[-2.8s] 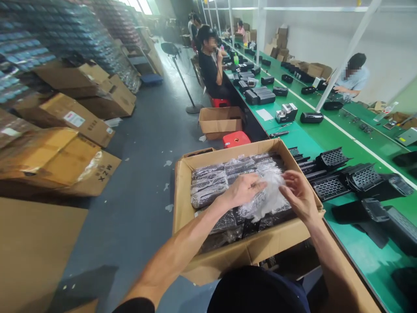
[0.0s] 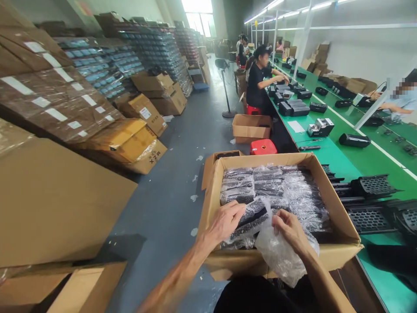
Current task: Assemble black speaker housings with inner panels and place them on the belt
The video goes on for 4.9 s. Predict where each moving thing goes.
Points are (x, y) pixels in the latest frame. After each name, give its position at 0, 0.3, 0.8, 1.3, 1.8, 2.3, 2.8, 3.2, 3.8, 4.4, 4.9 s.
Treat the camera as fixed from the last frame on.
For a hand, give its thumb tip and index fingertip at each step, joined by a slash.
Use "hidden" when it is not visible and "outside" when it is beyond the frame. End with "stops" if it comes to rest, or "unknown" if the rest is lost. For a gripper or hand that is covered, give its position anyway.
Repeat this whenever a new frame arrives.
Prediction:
clear bubble wrap bags: (285, 250) (287, 248) (299, 243) (295, 246) (295, 241) (289, 248) (281, 257) (285, 258) (289, 244) (283, 248) (294, 248)
bubble wrap sleeve: (250, 219) (254, 216) (255, 230) (252, 221) (247, 223) (247, 224) (253, 208) (249, 210) (254, 218) (259, 213) (253, 218)
black perforated speaker panel: (250, 219) (253, 219) (257, 230) (252, 220) (247, 224) (248, 216) (254, 212) (248, 213) (251, 220) (245, 230) (235, 235)
left hand: (247, 212)/(249, 216) (248, 220)/(253, 222) (251, 254)/(256, 244) (239, 204)/(246, 201) (240, 203)/(243, 202) (248, 211)/(254, 209) (243, 207)/(242, 201) (242, 201)/(244, 204) (252, 204)/(259, 206) (253, 202)/(253, 205) (246, 195)/(248, 198)
right hand: (271, 216)/(276, 226) (273, 210)/(273, 209) (271, 209)/(272, 215) (279, 212)/(275, 210) (257, 218)/(259, 223) (255, 216)/(257, 216) (258, 213)/(257, 218) (265, 224)/(265, 220) (264, 209)/(267, 218) (268, 198)/(275, 212) (271, 211)/(276, 206)

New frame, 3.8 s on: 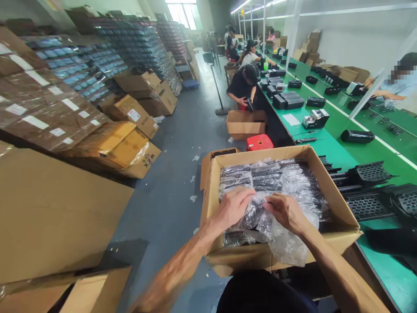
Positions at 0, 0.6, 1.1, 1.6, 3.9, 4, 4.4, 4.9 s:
clear bubble wrap bags: (291, 238) (285, 243) (296, 241) (283, 237) hidden hidden (296, 269) (294, 276)
black perforated speaker panel: (251, 217) (246, 227) (237, 233) (237, 233) (237, 233) (237, 233) (237, 233) hidden
bubble wrap sleeve: (233, 190) (233, 190) (233, 190) (233, 190) (236, 196) (246, 194) (261, 205) (257, 217)
black perforated speaker panel: (233, 190) (233, 190) (233, 190) (233, 190) (236, 197) (244, 198) (261, 207) (253, 222)
left hand: (252, 201)/(259, 203) (253, 199)/(253, 202) (245, 193)/(248, 195) (242, 211)/(244, 194) (237, 195)/(232, 198) (237, 193)/(233, 195) (251, 195)/(248, 195) (240, 196)/(248, 189)
right hand: (264, 206)/(267, 214) (267, 194)/(275, 208) (271, 207)/(276, 201) (275, 193)/(277, 203) unknown

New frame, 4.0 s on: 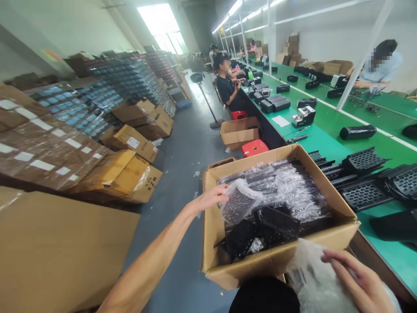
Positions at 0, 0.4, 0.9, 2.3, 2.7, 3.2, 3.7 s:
clear bubble wrap bags: hidden (291, 268) (289, 276) (281, 266) (287, 261) (281, 267) (290, 271)
bubble wrap sleeve: (240, 200) (254, 209) (251, 220) (254, 213) (260, 210) (261, 219) (271, 215)
black perforated speaker panel: (238, 203) (254, 210) (248, 226) (251, 225) (258, 221) (254, 232) (268, 230)
left hand: (231, 200)/(228, 203) (243, 200)/(242, 201) (233, 203)/(241, 195) (247, 193)/(250, 195) (247, 210)/(244, 212) (261, 196)/(259, 205) (249, 213)/(253, 208)

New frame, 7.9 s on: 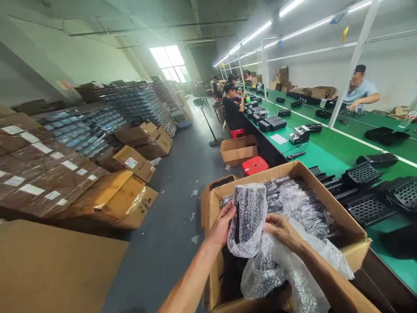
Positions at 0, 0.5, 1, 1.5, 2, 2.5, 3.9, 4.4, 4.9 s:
clear bubble wrap bags: (293, 270) (299, 265) (297, 273) (311, 270) (302, 277) (297, 279) (315, 289) (314, 281) (307, 275)
bubble wrap sleeve: (248, 219) (257, 222) (266, 225) (259, 222) (255, 212) (267, 228) (269, 225) (265, 212) (259, 210)
black perforated speaker panel: (248, 217) (256, 222) (265, 227) (260, 227) (255, 216) (267, 239) (273, 254) (265, 250) (257, 249)
left hand: (236, 207)/(237, 202) (243, 211)/(246, 213) (257, 216)/(260, 221) (247, 202)/(241, 215) (239, 193)/(236, 208) (259, 230)/(257, 214) (249, 208)/(253, 210) (241, 206)/(244, 201) (239, 189)/(241, 194)
right hand: (263, 224)/(264, 227) (267, 223)/(279, 235) (280, 209)/(276, 213) (293, 222)/(292, 220) (262, 234)/(263, 222) (276, 211)/(290, 225) (287, 233)/(302, 242) (286, 226)/(285, 214) (284, 226)/(278, 225)

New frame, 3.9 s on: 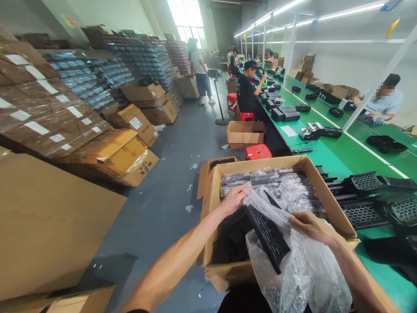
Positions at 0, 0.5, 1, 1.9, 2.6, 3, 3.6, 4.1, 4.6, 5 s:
clear bubble wrap bags: (303, 271) (301, 266) (294, 260) (295, 256) (306, 242) (298, 256) (297, 255) (305, 257) (302, 262) (299, 263)
bubble wrap sleeve: (268, 210) (266, 197) (261, 193) hidden hidden hidden hidden hidden hidden hidden
black perforated speaker panel: (267, 235) (260, 231) (252, 228) hidden hidden hidden hidden hidden hidden hidden
bubble wrap sleeve: hidden hidden hidden (258, 210) (263, 196) (264, 198) (263, 204) (267, 196) (269, 219) (277, 203)
black perforated speaker panel: hidden hidden hidden (256, 212) (262, 198) (263, 204) (259, 211) (264, 207) (265, 222) (270, 215)
left hand: (252, 191)/(255, 193) (244, 186)/(247, 183) (247, 169)/(247, 175) (248, 185)/(249, 187) (250, 183)/(249, 186) (250, 186)/(249, 191) (246, 183)/(242, 192) (249, 176)/(246, 177) (289, 211)/(280, 207) (277, 188)/(270, 191)
right hand: (287, 219)/(297, 231) (285, 214)/(285, 203) (282, 214)/(276, 212) (281, 205)/(281, 215) (305, 194)/(305, 195) (286, 212)/(285, 209) (294, 205)/(298, 210) (306, 200)/(303, 192) (300, 203)/(300, 202) (285, 207)/(291, 206)

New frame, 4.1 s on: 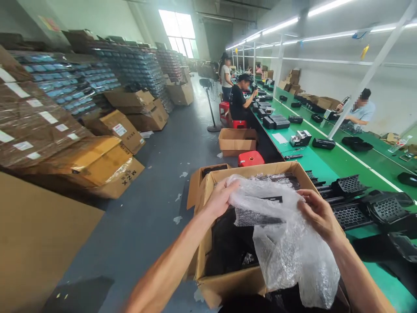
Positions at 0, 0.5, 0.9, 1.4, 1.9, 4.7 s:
clear bubble wrap bags: (298, 256) (296, 262) (293, 263) (286, 276) hidden hidden
bubble wrap sleeve: (261, 200) (263, 222) (270, 207) (276, 220) (275, 227) hidden
black perforated speaker panel: (258, 211) (259, 226) (264, 218) (260, 237) (266, 242) (300, 240)
left hand: (242, 181)/(239, 182) (282, 213)/(273, 210) (270, 191)/(263, 195) unknown
right hand: (297, 201)/(294, 194) (292, 204)/(291, 203) (278, 210)/(283, 208) (284, 219)/(279, 226) unknown

